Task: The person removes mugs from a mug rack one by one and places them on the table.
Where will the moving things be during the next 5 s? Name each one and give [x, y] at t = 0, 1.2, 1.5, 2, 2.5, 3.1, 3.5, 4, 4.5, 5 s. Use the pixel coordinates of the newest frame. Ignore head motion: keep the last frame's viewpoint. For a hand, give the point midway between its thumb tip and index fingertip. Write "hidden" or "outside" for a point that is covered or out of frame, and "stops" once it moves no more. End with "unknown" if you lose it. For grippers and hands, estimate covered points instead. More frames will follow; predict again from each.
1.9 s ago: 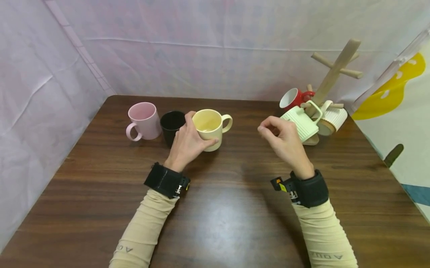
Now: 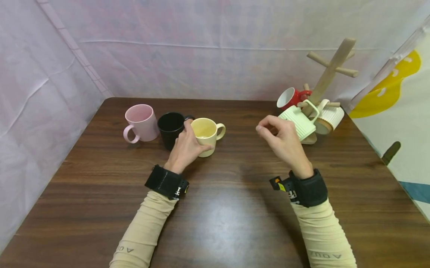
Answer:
left hand: [202, 134] [193, 126] [193, 131] [183, 128] [179, 134] stops
right hand: [256, 129] [265, 125] [267, 125] [279, 123] [284, 125] [281, 126] [286, 125] [291, 124] [298, 123] [304, 120]

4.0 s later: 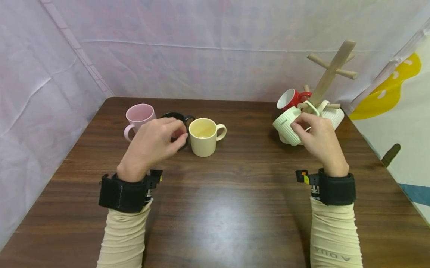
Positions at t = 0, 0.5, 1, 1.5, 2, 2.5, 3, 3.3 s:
right hand: [291, 125] [297, 124] [304, 121] [309, 117] [311, 115] [310, 114] [306, 112] unknown

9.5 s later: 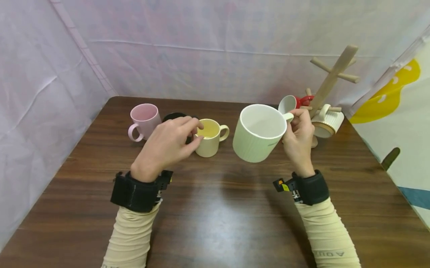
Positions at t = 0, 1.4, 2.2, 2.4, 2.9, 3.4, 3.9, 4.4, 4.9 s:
light green ribbed mug: [259, 133] [242, 141] [234, 143] [232, 144] [229, 147] [228, 149] [227, 152] [226, 153] [216, 146]
left hand: [199, 133] [219, 136] [221, 137] [222, 137] [225, 141] [225, 146] [225, 148] [224, 151] [214, 145]
right hand: [283, 117] [267, 124] [259, 127] [257, 128] [254, 129] [252, 130] [250, 131] [247, 132] [255, 127]

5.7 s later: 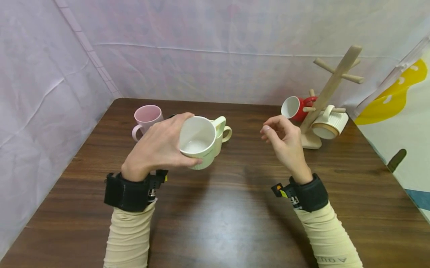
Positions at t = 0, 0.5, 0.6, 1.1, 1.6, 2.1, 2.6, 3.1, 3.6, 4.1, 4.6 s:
light green ribbed mug: [199, 142] [185, 141] [183, 141] [170, 140] [158, 139] [148, 141] [135, 142] [136, 144] [138, 147] [138, 149] [137, 151]
left hand: [196, 140] [183, 139] [181, 138] [167, 136] [157, 134] [144, 137] [131, 139] [132, 141] [134, 144] [134, 146] [134, 147]

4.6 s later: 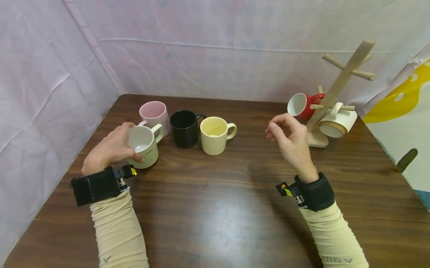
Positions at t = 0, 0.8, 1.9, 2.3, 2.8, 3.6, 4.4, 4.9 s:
left hand: [139, 144] [138, 144] [135, 142] [133, 125] [151, 129] [172, 134] [171, 141] [172, 143]
right hand: [269, 125] [270, 124] [269, 125] [269, 125] [269, 125] [270, 126] [272, 155] [276, 152]

